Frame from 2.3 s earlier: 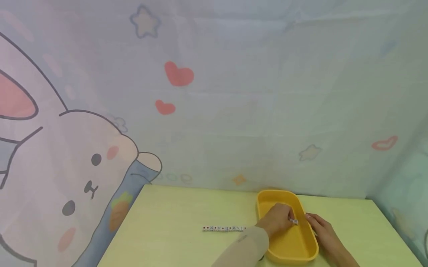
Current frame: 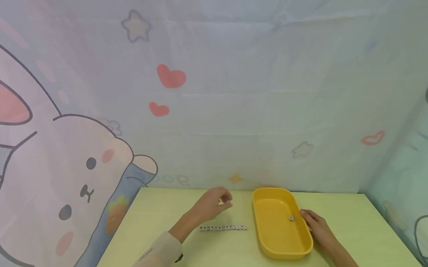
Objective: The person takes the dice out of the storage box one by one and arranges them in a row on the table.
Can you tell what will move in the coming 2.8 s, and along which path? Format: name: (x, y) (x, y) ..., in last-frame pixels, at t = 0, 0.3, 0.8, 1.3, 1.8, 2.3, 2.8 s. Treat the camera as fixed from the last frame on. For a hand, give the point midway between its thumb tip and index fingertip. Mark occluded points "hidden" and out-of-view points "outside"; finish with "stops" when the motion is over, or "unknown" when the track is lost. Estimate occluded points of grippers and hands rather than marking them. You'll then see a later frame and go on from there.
small white die: (230, 202) (212, 211) (198, 222) (198, 226) stops
left hand: (229, 199) (211, 207) (197, 219) (199, 223) (204, 220) (236, 206) (263, 202)

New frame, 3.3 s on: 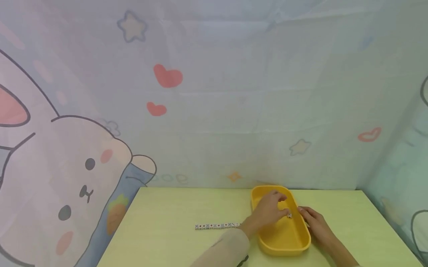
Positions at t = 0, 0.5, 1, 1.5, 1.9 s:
left hand: (282, 201) (285, 210) (285, 215) (285, 214) (284, 211)

